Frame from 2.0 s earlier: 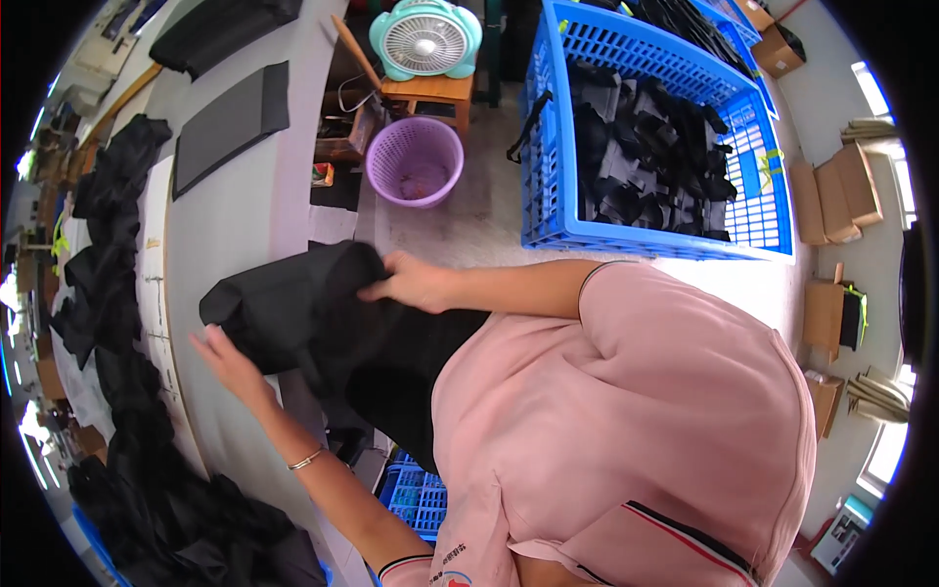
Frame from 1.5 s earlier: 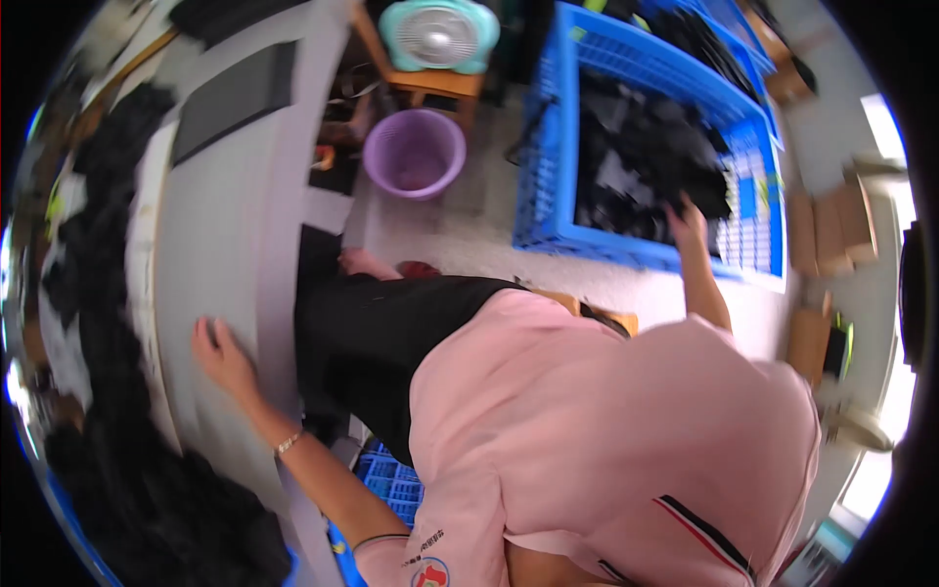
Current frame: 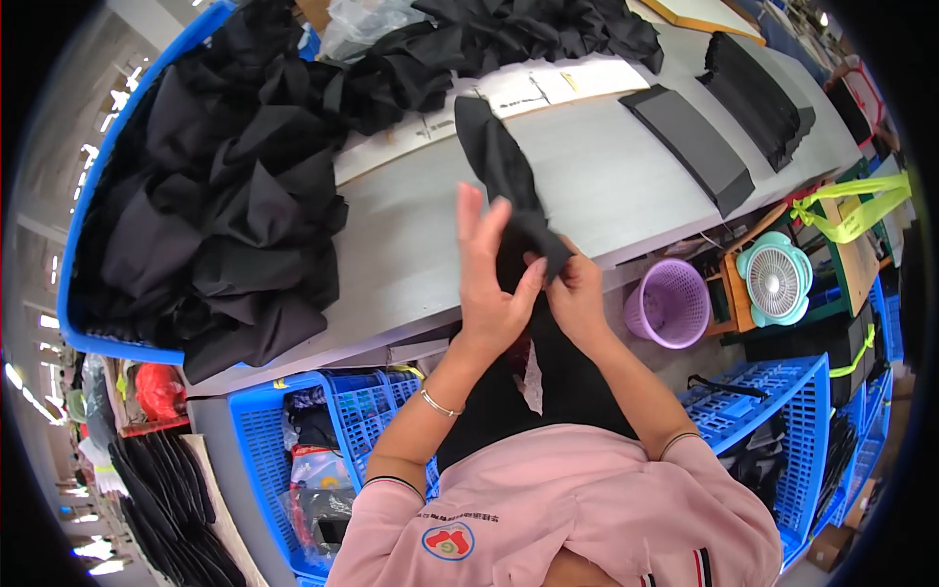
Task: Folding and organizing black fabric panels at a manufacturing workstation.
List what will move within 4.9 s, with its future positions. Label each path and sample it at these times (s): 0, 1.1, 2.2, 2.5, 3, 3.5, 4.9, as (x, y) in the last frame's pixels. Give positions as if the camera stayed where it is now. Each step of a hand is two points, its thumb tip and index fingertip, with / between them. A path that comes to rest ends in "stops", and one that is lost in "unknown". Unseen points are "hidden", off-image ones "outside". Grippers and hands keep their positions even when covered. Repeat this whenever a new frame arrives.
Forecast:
black fabric sleeve with strap: (509, 183) (598, 251) (624, 255) (576, 247) (548, 294) (559, 372) (527, 419)
left hand: (541, 264)/(511, 212) (619, 352)/(613, 356) (598, 316)/(595, 310) (534, 220)/(549, 228) (509, 221)/(506, 258) (523, 301)/(553, 301) (582, 374)/(574, 314)
right hand: (538, 265)/(534, 240) (560, 207)/(553, 185) (603, 219)/(594, 205) (552, 242)/(539, 228) (579, 303)/(600, 270) (575, 298)/(560, 301) (606, 355)/(601, 354)

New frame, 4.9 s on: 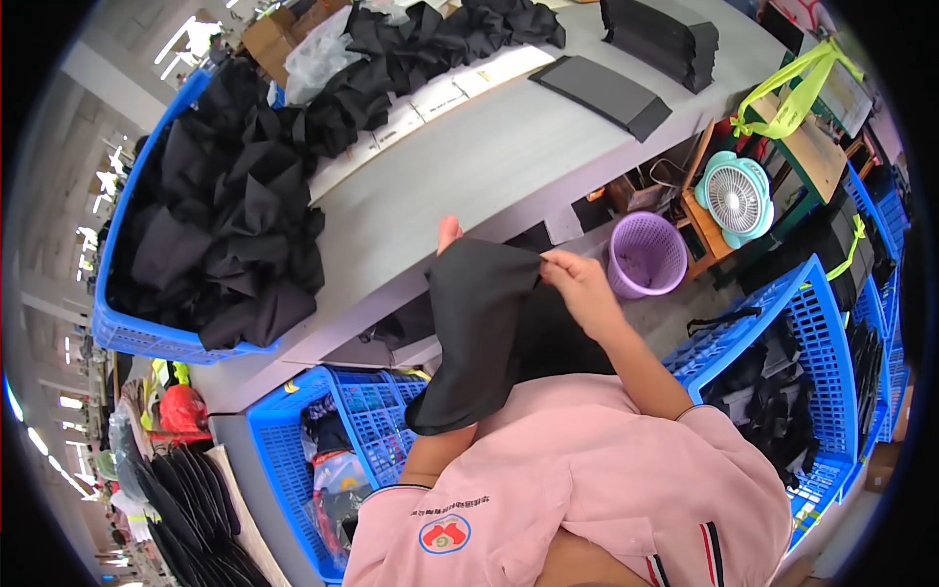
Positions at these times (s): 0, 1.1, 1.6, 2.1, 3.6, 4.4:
black fabric sleeve with strap: (474, 330) (447, 237) (449, 217) (433, 249) (443, 174) (426, 157)
right hand: (542, 269)/(538, 270) (489, 214)/(478, 177) (508, 210)/(517, 182) (498, 235)/(496, 225) (508, 144)/(484, 157) (492, 160)/(492, 171)

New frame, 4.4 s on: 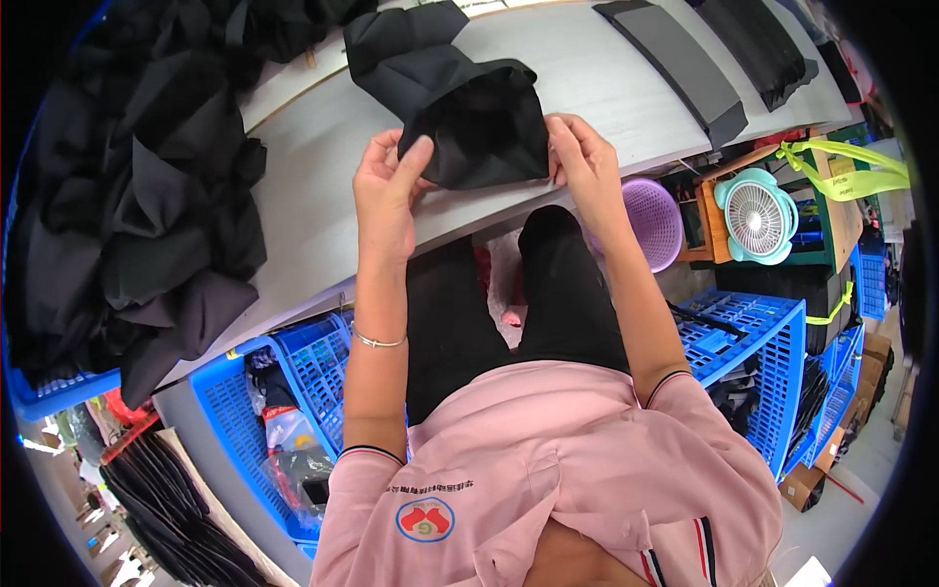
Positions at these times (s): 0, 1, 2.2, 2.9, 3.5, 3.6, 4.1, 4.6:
black fabric sleeve with strap: (452, 100) (446, 107) (461, 105) (461, 105) (461, 105) (461, 105) (435, 92) (404, 134)
gray panel with black ends: (678, 66) (678, 66) (634, 169) (604, 234) (550, 239) (534, 236) (536, 195) (493, 235)
left hand: (423, 142)/(406, 131) (396, 156)/(402, 123) (585, 244)/(588, 224) (624, 266)/(644, 246) (486, 240)/(472, 211) (440, 205)/(429, 182) (489, 189)/(515, 164) (470, 216)/(502, 202)
right hand: (549, 125)/(538, 134) (544, 167)/(538, 144) (629, 237)/(636, 237) (630, 335)/(630, 331) (595, 311)/(597, 272) (585, 302)/(586, 263) (564, 246)/(558, 194) (549, 272)/(522, 227)

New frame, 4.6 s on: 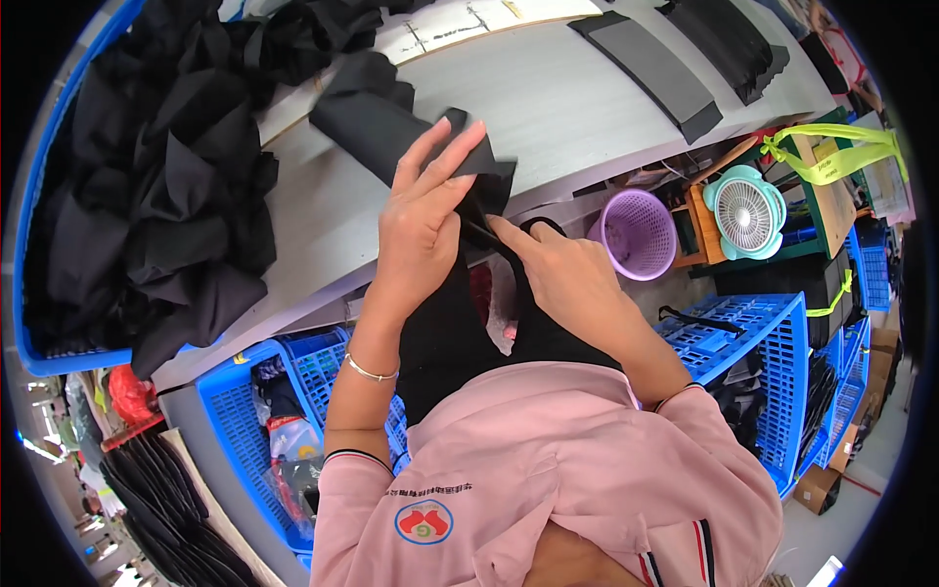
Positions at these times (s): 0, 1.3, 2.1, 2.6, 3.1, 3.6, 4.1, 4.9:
black fabric sleeve with strap: (396, 135) (550, 147) (548, 142) (507, 142) (476, 124) (477, 151) (489, 187) (484, 260)
left hand: (454, 205)/(480, 191) (535, 241)/(545, 182) (520, 252)/(498, 189) (469, 239)/(490, 235) (503, 237)/(520, 253) (475, 259)/(446, 235) (429, 243)/(435, 230) (470, 275)/(466, 249)
right hand: (531, 260)/(504, 219) (585, 183)/(561, 167) (568, 181)/(551, 162) (500, 218)/(494, 200) (479, 213)/(470, 193) (461, 227)/(476, 231) (500, 277)/(490, 256) (527, 245)/(524, 237)

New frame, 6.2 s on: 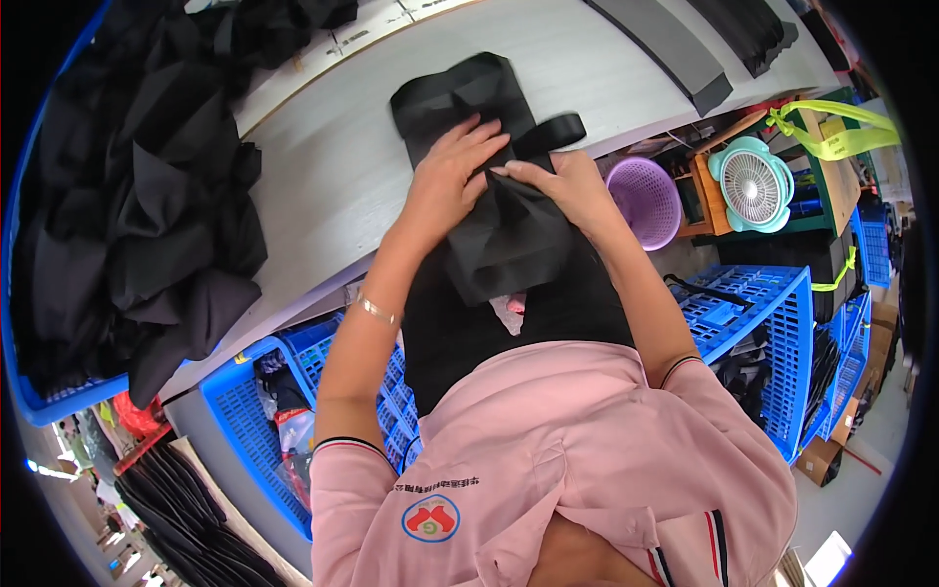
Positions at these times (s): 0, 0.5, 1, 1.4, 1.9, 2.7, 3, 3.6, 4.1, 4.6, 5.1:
black fabric sleeve with strap: (484, 176) (484, 162) (508, 149) (498, 155) (501, 208) (565, 231) (724, 318) hidden hidden hidden hidden
black fabric sleeve with strap: hidden hidden hidden hidden hidden hidden hidden hidden hidden (271, 15) (455, 91)
left hand: (471, 172)/(495, 132) (493, 158)/(503, 112) (463, 124)/(477, 110) (449, 214)/(463, 209) (445, 213)/(447, 202) (519, 211)/(516, 192) (705, 409)/(758, 394) unknown
right hand: (519, 175)/(529, 160) (549, 178)/(554, 167) (578, 210)/(592, 182) (572, 219)/(561, 200) (589, 282)/(568, 264) (604, 258)/(594, 247) (734, 338)/(727, 332) (734, 320)/(750, 316) (593, 136)/(591, 116) (569, 125)/(564, 106) (514, 131)/(515, 113)

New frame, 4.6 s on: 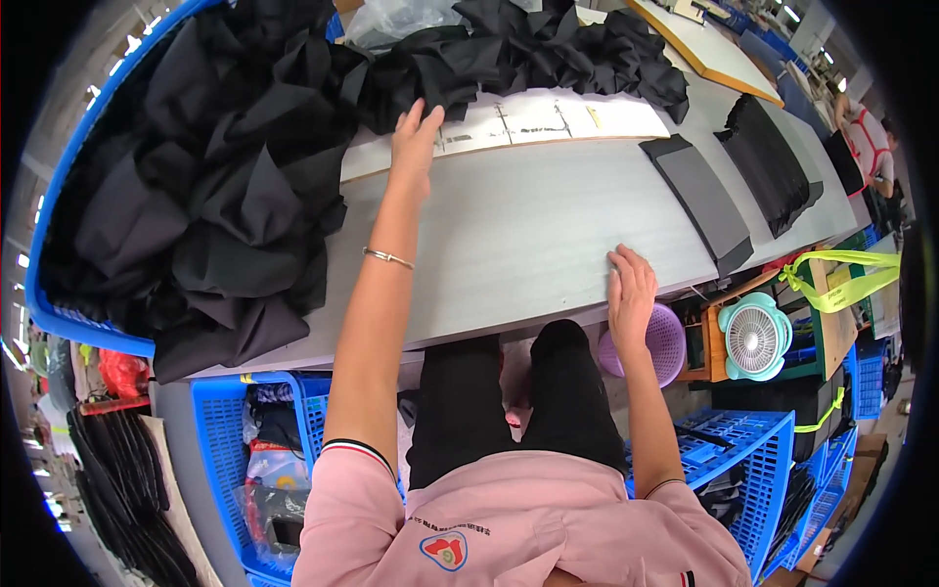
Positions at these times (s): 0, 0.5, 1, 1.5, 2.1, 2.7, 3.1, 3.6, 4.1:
black fabric sleeve with strap: (414, 85) (544, 227) (582, 245) (603, 350) (486, 331) (570, 359) (558, 397) (525, 424) (489, 404)
left hand: (446, 111)/(431, 109) (584, 357)/(567, 304) (571, 307)/(578, 298) (621, 453)/(632, 446) (443, 219)/(451, 223) (560, 332)/(557, 331) (520, 338)/(545, 340) (612, 351)/(612, 302) (516, 341)/(499, 296)
right hand: (619, 277)/(619, 259) (579, 274)/(584, 259) (570, 326)/(573, 316) (579, 237)/(565, 237) (544, 421)/(531, 415) (594, 329)/(608, 301) (581, 338)/(572, 328) (524, 394)/(518, 384) (541, 364)/(541, 360)

